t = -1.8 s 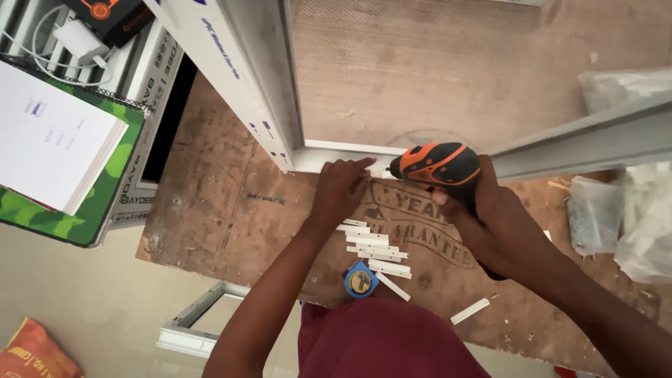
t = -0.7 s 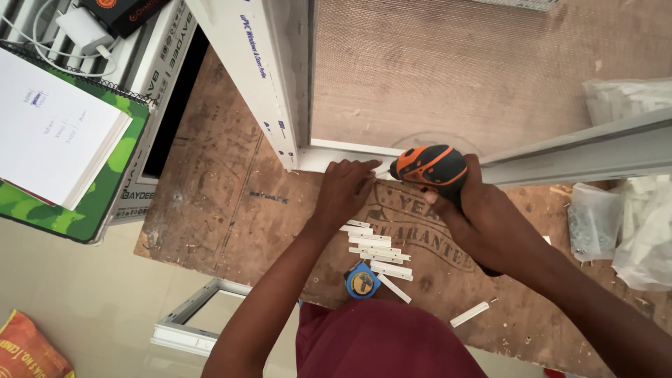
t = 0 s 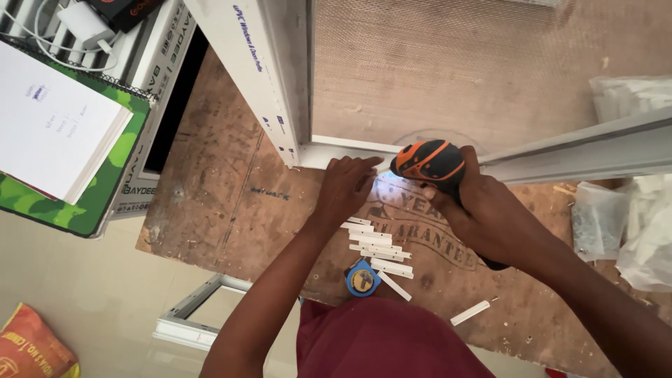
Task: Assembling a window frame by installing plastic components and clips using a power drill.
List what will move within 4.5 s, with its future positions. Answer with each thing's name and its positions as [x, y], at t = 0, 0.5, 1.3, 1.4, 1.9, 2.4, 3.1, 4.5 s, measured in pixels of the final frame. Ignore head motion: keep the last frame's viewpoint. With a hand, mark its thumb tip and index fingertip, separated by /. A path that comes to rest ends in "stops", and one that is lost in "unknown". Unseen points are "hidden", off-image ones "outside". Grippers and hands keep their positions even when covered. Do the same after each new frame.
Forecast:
orange and black cordless drill: [433, 167] [428, 170] [479, 181] [499, 212] [612, 318] [620, 375] outside [591, 363]
bunch of small metal screws: hidden hidden hidden hidden [583, 276] [583, 276] [609, 269] [525, 252]
left hand: [374, 179]/[380, 160] [374, 177]/[379, 158] [376, 181]/[382, 155] [376, 181]/[382, 156] [459, 250]/[470, 242] [533, 277]/[546, 273] [579, 280]/[590, 280] [503, 256]/[509, 250]
right hand: [429, 193]/[455, 167] [422, 195]/[448, 165] [472, 216]/[502, 189] [493, 243]/[521, 216] [601, 331]/[614, 317] outside/[612, 366] outside outside

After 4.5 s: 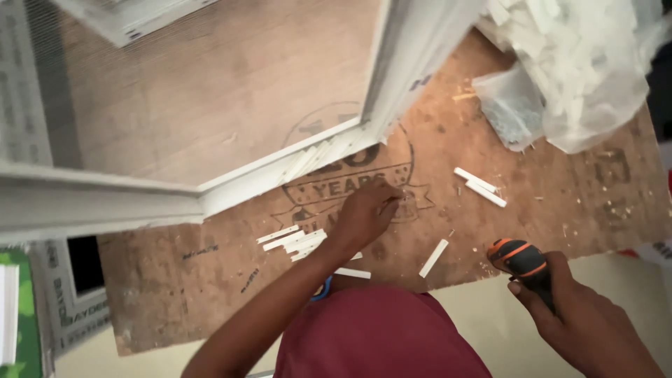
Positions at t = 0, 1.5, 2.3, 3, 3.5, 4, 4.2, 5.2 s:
orange and black cordless drill: [522, 262] [339, 191] [307, 157] [285, 164] [284, 155] [287, 156] [288, 158] [380, 176]
left hand: [397, 205]/[400, 197] [294, 203]/[289, 192] [286, 173]/[277, 165] [295, 179]/[276, 167] stops
right hand: [518, 289]/[548, 277] [337, 226]/[345, 191] [300, 187]/[317, 152] [275, 190]/[304, 158] [282, 185]/[300, 150] [285, 185]/[305, 151] [283, 186]/[303, 150] [388, 211]/[401, 160]

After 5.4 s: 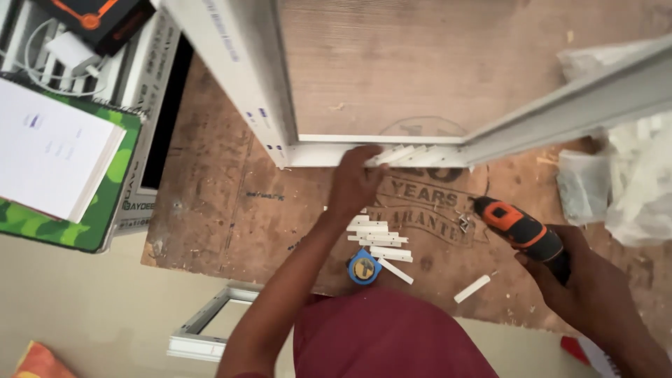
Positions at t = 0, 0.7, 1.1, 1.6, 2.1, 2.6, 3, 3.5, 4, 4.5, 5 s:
orange and black cordless drill: [523, 233] [522, 264] [527, 265] stops
white plastic strip: [472, 289] [472, 289] [472, 289] [469, 280] [471, 281] [469, 278] [471, 277] [469, 277] [469, 277] [487, 268] [487, 268]
white plastic strip with holes: [333, 208] [333, 208] [333, 208] [333, 208] [333, 208] [333, 208] [333, 208] [333, 208] [333, 208] [369, 199] [343, 181]
white plastic strip with holes: hidden [360, 216] [356, 213] [393, 162] [406, 150] [411, 152] [375, 153] [375, 152] [371, 152] stops
left hand: [387, 168]/[379, 150] [340, 215]/[351, 199] [339, 223]/[353, 203] [384, 194]/[387, 171] [385, 167]/[399, 157] [406, 167]/[411, 150] [371, 168]/[370, 148] [367, 164]/[371, 149] [353, 186]/[358, 157] [351, 205]/[355, 196] [326, 197]/[328, 183]
right hand: [524, 262]/[548, 235] [537, 291]/[545, 266] [518, 291]/[528, 280] [452, 277]/[463, 270] [455, 276]/[465, 273] [453, 274]/[463, 270] [454, 273]/[464, 269] [452, 274]/[462, 269] [450, 276]/[463, 269] [393, 204]/[390, 187] [369, 164]/[369, 149]

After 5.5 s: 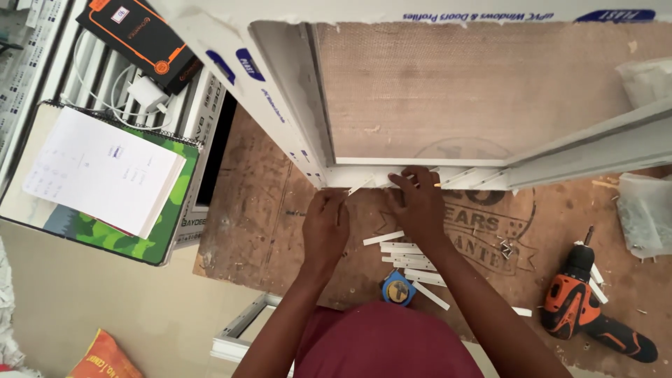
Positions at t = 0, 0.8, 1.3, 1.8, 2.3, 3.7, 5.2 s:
white plastic strip with holes: [360, 186] [382, 178] [385, 178] [383, 178] [384, 177] [385, 175] [393, 174]
white plastic strip with holes: [384, 181] [389, 182] [390, 183] [389, 183] [390, 181] [391, 180] [402, 179]
left hand: [343, 204]/[346, 193] [361, 189]/[367, 178] [361, 189]/[367, 181] [362, 192]/[369, 182] [362, 191]/[368, 181] [364, 193]/[371, 181] [366, 192]/[374, 183]
right hand: [387, 191]/[392, 177] [387, 192]/[392, 174] [389, 191]/[394, 174] [389, 192]/[392, 173] [377, 197]/[395, 168] [377, 193]/[398, 174] [513, 246]/[530, 232]

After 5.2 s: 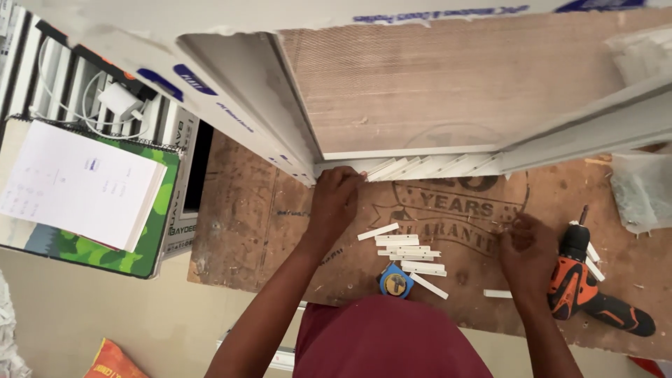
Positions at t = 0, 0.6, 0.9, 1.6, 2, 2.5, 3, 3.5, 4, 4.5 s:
orange and black cordless drill: [572, 283] [572, 283] [572, 283] [572, 283] [572, 283] [572, 283] [572, 283] [573, 282] [562, 284] [483, 245]
white plastic strip with holes: [380, 167] [380, 168] [383, 168] [386, 170] [386, 169] [387, 167] [385, 168] [386, 168] [377, 172] [367, 170]
small metal screw: hidden hidden hidden hidden [594, 197] [588, 207] [590, 205] [594, 202] [506, 200] [400, 198]
left hand: [356, 186]/[363, 177] [353, 188]/[363, 176] [356, 188]/[365, 178] [361, 187]/[368, 178] [357, 188]/[365, 176] [359, 188]/[370, 175] [360, 186]/[368, 175] [364, 189]/[370, 176] [356, 187]/[363, 171] [355, 187]/[353, 164]
right hand: [508, 230]/[524, 215] [497, 233]/[500, 227] [519, 233]/[520, 224] [491, 228]/[487, 212] [598, 199]/[598, 194] [594, 199]/[594, 196] [594, 213]/[609, 194] [579, 309]/[599, 240] [563, 314]/[595, 260] [469, 274]/[496, 252]

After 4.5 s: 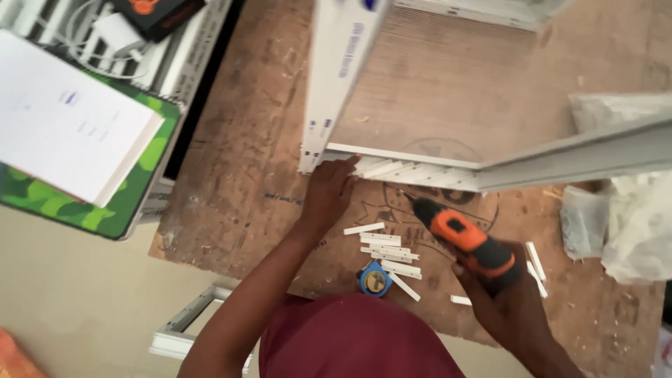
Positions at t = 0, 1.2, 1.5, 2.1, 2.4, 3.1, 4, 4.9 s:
orange and black cordless drill: [475, 244] [402, 164] [399, 161] [387, 160] [392, 159] [387, 163] [544, 267] [564, 306]
small metal screw: [402, 193] [346, 170] [345, 169] [341, 170] hidden hidden hidden hidden
left hand: [353, 179]/[357, 156] [346, 179]/[351, 161] [346, 179]/[351, 162] [346, 179]/[350, 162] [347, 179]/[351, 163] [344, 177]/[351, 160] [356, 178]/[359, 157] [463, 235]/[465, 232]
right hand: [459, 268]/[484, 251] [395, 185]/[421, 163] [393, 185]/[418, 161] [385, 186]/[405, 155] [387, 183]/[411, 155] [383, 193]/[408, 164] [529, 284]/[556, 263] [546, 317]/[565, 307]

